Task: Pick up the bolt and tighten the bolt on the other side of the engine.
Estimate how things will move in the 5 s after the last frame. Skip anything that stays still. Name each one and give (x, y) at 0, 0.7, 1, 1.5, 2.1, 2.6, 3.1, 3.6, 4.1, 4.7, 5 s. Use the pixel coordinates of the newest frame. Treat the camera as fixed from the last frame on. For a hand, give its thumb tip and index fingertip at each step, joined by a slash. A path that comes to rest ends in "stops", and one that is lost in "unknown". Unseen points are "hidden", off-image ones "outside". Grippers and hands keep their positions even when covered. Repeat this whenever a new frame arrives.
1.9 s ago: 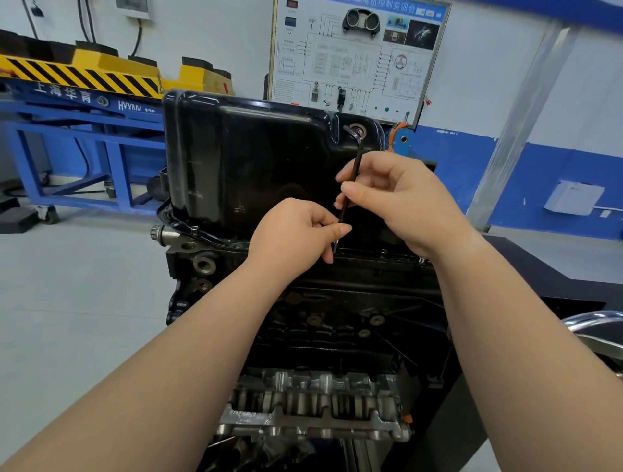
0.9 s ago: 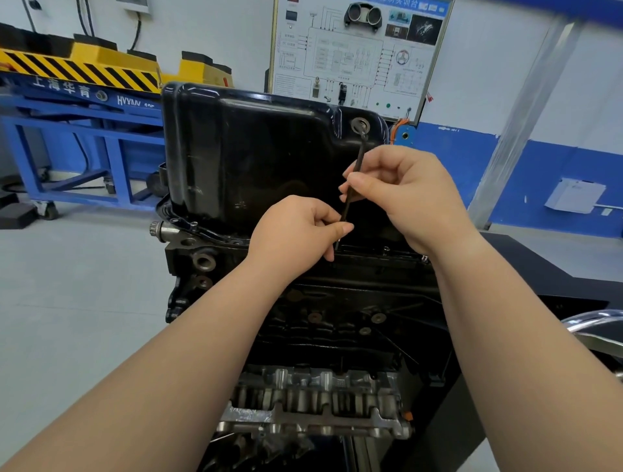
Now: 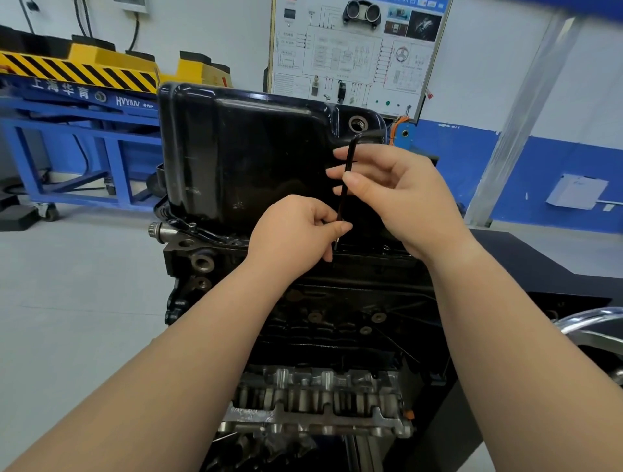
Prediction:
left hand: (349, 218)/(343, 238) (350, 218)/(344, 234) (353, 219)/(346, 231) (351, 219)/(347, 232) (351, 214)/(347, 221) (351, 215)/(346, 221) (352, 216)/(345, 223) (351, 218)/(344, 225) (351, 218)/(342, 227) (352, 217)/(346, 226) (352, 218)/(347, 225)
right hand: (343, 175)/(335, 152) (348, 175)/(333, 157) (332, 176)/(356, 185) (350, 171)/(338, 168) (351, 178)/(335, 173) (348, 179)/(332, 168) (350, 181)/(333, 164) (345, 185)/(335, 171) (332, 187)/(342, 185) (334, 186)/(343, 184) (346, 189)/(334, 184)

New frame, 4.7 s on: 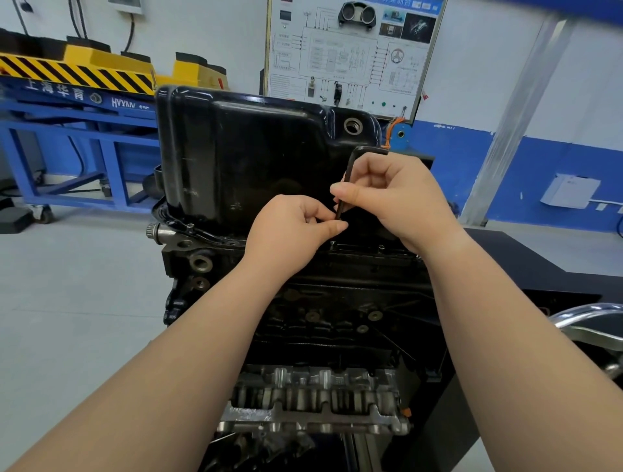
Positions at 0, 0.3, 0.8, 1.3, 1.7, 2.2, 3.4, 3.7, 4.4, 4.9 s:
black L-shaped hex key: (345, 187) (345, 186) (344, 185) (343, 185) (343, 188) (344, 188) (347, 186) (342, 187) (341, 187) (354, 176)
left hand: (348, 217)/(342, 225) (348, 218)/(343, 225) (347, 218)/(342, 227) (347, 217)/(340, 228) (349, 218)/(340, 230) (349, 219)/(341, 228) (349, 219)/(338, 230) (348, 218)/(336, 229) (349, 219)/(340, 227) (345, 217)/(346, 213)
right hand: (330, 187)/(339, 185) (341, 189)/(330, 184) (341, 188)/(326, 177) (341, 185)/(325, 168) (328, 190)/(341, 192) (327, 190)/(345, 194) (359, 147)/(362, 160) (345, 150)/(398, 176) (341, 148)/(385, 181) (341, 179)/(333, 196)

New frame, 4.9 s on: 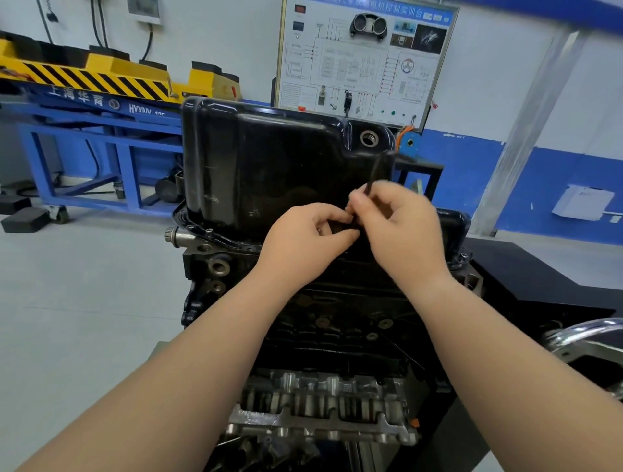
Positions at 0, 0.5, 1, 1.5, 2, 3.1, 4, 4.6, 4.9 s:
black L-shaped hex key: (369, 187) (292, 208) (292, 203) (302, 178) (339, 170) (336, 187) (331, 187) (340, 187) (340, 188)
small silver socket bolt: hidden (254, 233) (277, 222) (272, 210) (299, 233) (311, 241) stops
left hand: (359, 225)/(360, 222) (235, 209)/(254, 189) (268, 228)/(279, 220) (281, 215)/(279, 215) (308, 237)/(304, 228) (319, 241)/(313, 237) (316, 239)/(308, 231) (318, 236)/(314, 228) (314, 237)/(313, 230)
right hand: (356, 189)/(348, 206) (264, 240)/(272, 238) (272, 219)/(268, 226) (287, 181)/(285, 205) (331, 168)/(316, 179) (335, 171)/(324, 183) (330, 171)/(320, 181) (340, 168)/(330, 178) (341, 169)/(330, 179)

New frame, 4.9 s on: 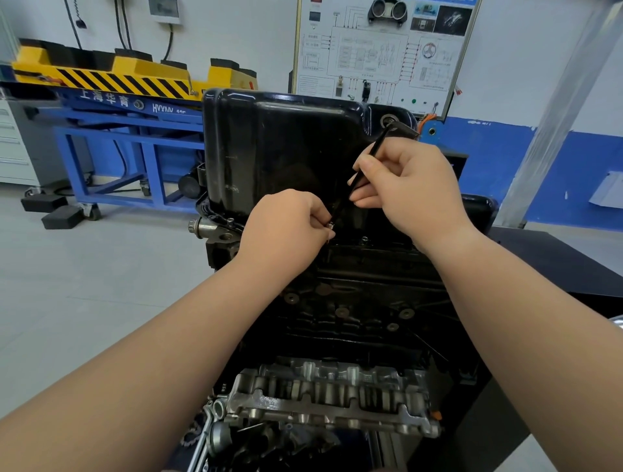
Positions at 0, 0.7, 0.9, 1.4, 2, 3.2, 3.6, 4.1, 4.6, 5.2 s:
black L-shaped hex key: (360, 173) (358, 170) (360, 171) (357, 174) (345, 173) (334, 165) (346, 166) (342, 171) (337, 166) (338, 167)
left hand: (334, 225)/(333, 218) (339, 228)/(336, 223) (337, 228)/(336, 220) (333, 228)/(332, 223) (342, 216)/(334, 214) (338, 213)/(329, 225) (342, 213)/(334, 220) stops
right hand: (361, 154)/(351, 164) (355, 152)/(346, 162) (356, 153)/(347, 164) (353, 156)/(343, 165) (338, 156)/(338, 167) (335, 160)/(327, 144) (326, 159)/(341, 172) (336, 159)/(326, 146) (329, 159)/(324, 152) (330, 161)/(322, 146)

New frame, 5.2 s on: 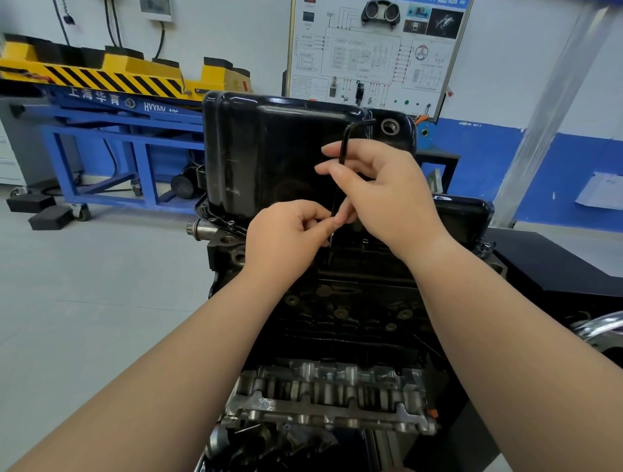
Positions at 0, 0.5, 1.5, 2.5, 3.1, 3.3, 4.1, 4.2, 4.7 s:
right hand: (332, 164)/(324, 149) (333, 157)/(331, 158) (324, 168)/(343, 172) (339, 147)/(329, 143) (331, 141)/(323, 145) (330, 160)/(324, 175) (334, 174)/(328, 184) (329, 173)/(340, 190) (334, 175)/(326, 179)

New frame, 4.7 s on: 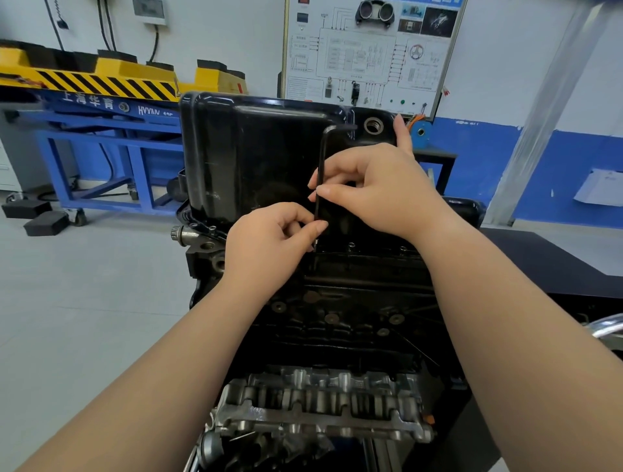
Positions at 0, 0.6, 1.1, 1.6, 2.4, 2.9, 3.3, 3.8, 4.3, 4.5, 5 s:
right hand: (316, 178)/(307, 182) (314, 175)/(303, 178) (311, 176)/(297, 169) (308, 174)/(300, 171) (306, 177)/(322, 188) (306, 180)/(317, 191) (310, 176)/(305, 183) (312, 179)/(303, 181) (312, 177)/(300, 175) (305, 178)/(322, 194) (310, 179)/(311, 191)

